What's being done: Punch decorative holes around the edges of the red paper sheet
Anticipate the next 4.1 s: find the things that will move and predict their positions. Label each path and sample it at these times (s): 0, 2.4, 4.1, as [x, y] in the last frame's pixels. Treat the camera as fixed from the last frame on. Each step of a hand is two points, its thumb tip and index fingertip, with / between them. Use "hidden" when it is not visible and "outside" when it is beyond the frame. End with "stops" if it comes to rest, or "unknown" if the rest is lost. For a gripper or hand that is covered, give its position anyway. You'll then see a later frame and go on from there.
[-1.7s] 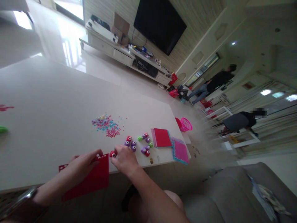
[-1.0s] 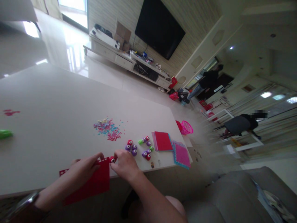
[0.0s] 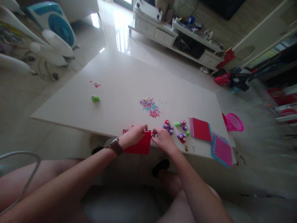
red paper sheet with punched edges: [138, 144] hidden [132, 140]
red craft punch: [154, 134] [159, 133] [163, 138]
right hand: [154, 137]/[152, 136] [159, 133]/[157, 134] [150, 151]/[147, 151]

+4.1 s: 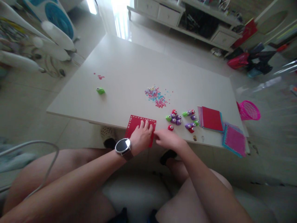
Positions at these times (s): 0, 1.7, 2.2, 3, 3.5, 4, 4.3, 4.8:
red paper sheet with punched edges: [139, 130] hidden hidden [139, 126] [142, 131] [142, 134] [145, 130] [147, 130]
purple craft punch: [179, 118] [179, 118] [179, 118] [179, 117] [178, 117] [174, 113] [162, 120] [160, 121]

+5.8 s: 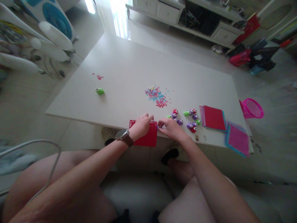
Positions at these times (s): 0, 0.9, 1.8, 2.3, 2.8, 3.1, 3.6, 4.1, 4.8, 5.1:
red paper sheet with punched edges: [145, 134] [145, 136] [145, 137] [145, 137] [143, 133] [141, 131] [139, 130] [139, 130] [141, 131] [142, 133]
purple craft punch: [159, 127] [159, 128] hidden hidden [162, 126] [167, 126] [168, 126] [169, 126] hidden hidden
green craft punch: [169, 117] [169, 117] [169, 117] [169, 117] [169, 117] [169, 117] [169, 117] [168, 116] [165, 121] [163, 124]
left hand: [147, 124]/[153, 121] [148, 125]/[151, 126] [158, 126]/[150, 126] [155, 126]/[150, 126] [149, 137]/[151, 136] [149, 136]/[149, 130] [149, 136]/[148, 129] [150, 137]/[148, 129] [147, 129]/[149, 127] [146, 125]/[148, 120]
right hand: [160, 129]/[158, 128] [158, 128]/[158, 128] [156, 128]/[160, 127] [158, 127]/[162, 128] [164, 127]/[161, 126] [171, 125]/[166, 125] [166, 124]/[160, 119] [172, 124]/[167, 124] [168, 122]/[165, 120] [164, 126]/[161, 124]

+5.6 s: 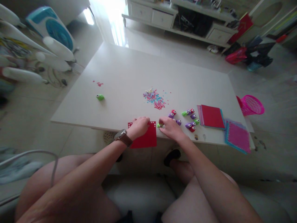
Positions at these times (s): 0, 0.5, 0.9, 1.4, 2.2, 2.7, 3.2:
green craft punch: [160, 126] [158, 127] [157, 128] [158, 131] [156, 131] [159, 129] [163, 126]
right hand: [161, 127]/[159, 126] [160, 128]/[158, 127] [158, 130]/[156, 130] [158, 131]/[157, 131] [156, 131]/[158, 129] [157, 130]/[159, 130] [165, 127]/[162, 123]

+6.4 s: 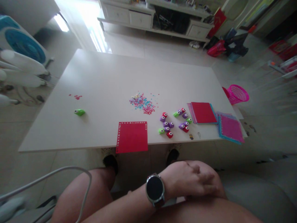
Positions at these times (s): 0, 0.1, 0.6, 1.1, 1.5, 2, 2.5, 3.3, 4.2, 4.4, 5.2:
left hand: [204, 186]/[215, 188] [204, 187]/[215, 189] [205, 191]/[217, 189] stops

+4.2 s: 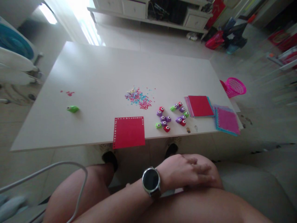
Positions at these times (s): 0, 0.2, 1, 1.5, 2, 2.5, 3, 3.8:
right hand: [184, 161]/[186, 157] [184, 161]/[186, 157] [183, 161]/[184, 156] [183, 161]/[180, 156] [181, 161]/[179, 157] [183, 161]/[180, 157] [183, 161]/[182, 157] [183, 160]/[187, 157]

